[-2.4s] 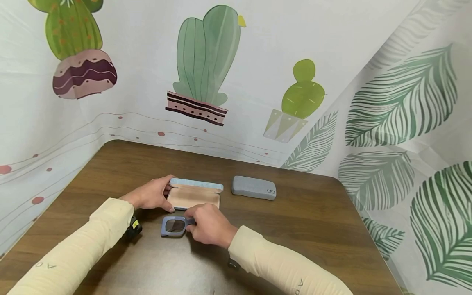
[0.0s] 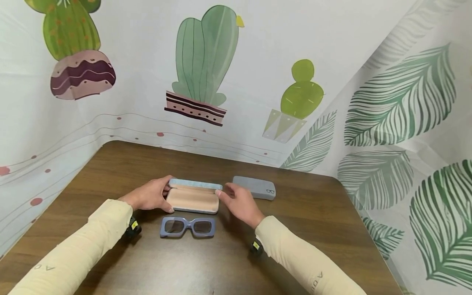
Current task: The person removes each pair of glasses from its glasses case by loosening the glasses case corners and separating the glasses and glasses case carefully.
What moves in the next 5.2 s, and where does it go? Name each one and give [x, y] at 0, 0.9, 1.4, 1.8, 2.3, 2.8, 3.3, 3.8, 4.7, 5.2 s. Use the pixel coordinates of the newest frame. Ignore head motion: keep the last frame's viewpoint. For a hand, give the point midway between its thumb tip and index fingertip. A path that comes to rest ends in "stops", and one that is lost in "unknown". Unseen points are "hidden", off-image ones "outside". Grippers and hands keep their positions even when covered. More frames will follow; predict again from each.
right hand: [222, 188] [211, 188] [210, 190] [210, 192] [210, 192] [209, 195] [210, 198] [209, 201] stops

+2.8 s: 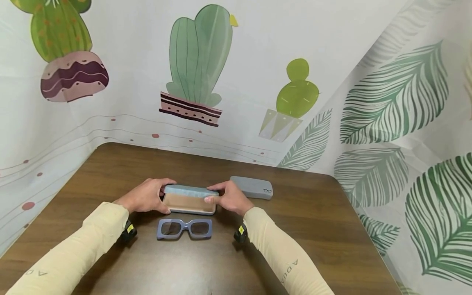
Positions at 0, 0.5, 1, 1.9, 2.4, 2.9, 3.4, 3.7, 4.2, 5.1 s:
light blue glasses case: [190, 199] [190, 199] [190, 200] [190, 200] [190, 200] [190, 201] [194, 193] [195, 188] [192, 181] [192, 180]
left hand: [175, 198] [174, 198] [174, 200] [174, 201] [174, 200] [174, 202] [177, 194] [178, 188] [177, 182] [177, 179]
right hand: [206, 196] [206, 199] [206, 202] [206, 203] [207, 204] [205, 205] [209, 196] [211, 190] [207, 183] [207, 182]

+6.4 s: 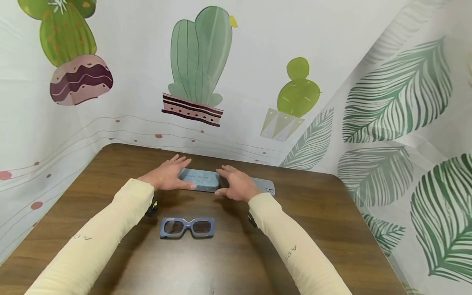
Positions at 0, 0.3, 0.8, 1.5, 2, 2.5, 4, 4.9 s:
left hand: [194, 172] [204, 173] [221, 179] [238, 188] [240, 188] [241, 186] [236, 197] [243, 191]
right hand: [217, 182] [227, 182] [244, 182] [264, 186] [267, 188] [267, 188] [267, 189] [268, 193]

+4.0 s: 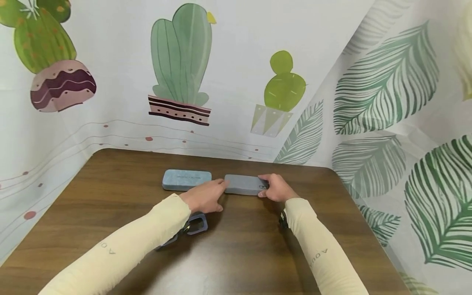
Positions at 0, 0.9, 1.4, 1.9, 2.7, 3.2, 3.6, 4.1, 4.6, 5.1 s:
left hand: [227, 196] [235, 189] stops

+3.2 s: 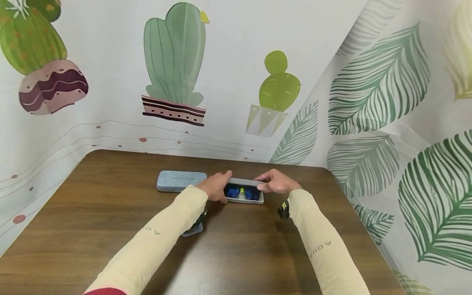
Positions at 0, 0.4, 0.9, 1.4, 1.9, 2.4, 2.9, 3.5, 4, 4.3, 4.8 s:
gray glasses case: [244, 190] [244, 191] [244, 190] [244, 191] [245, 190] [247, 197] [248, 203] stops
left hand: [231, 191] [231, 192] [231, 191] [231, 193] [230, 190] [230, 199] [230, 207] [229, 210] [230, 208] stops
right hand: [257, 185] [257, 186] [256, 191] [257, 192] [259, 192] [262, 199] [263, 205] [262, 204] [262, 200] [263, 198] [263, 192]

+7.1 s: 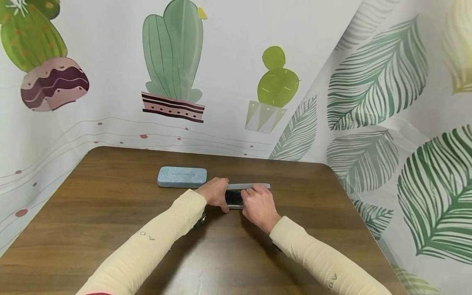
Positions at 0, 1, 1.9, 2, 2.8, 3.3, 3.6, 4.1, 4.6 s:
black sunglasses with blue mirrored lenses: [240, 197] [247, 199] [245, 220] [245, 222] stops
right hand: [248, 198] [255, 202] [254, 219] [253, 220] [245, 222] [244, 223] [244, 221] [263, 187] [261, 184]

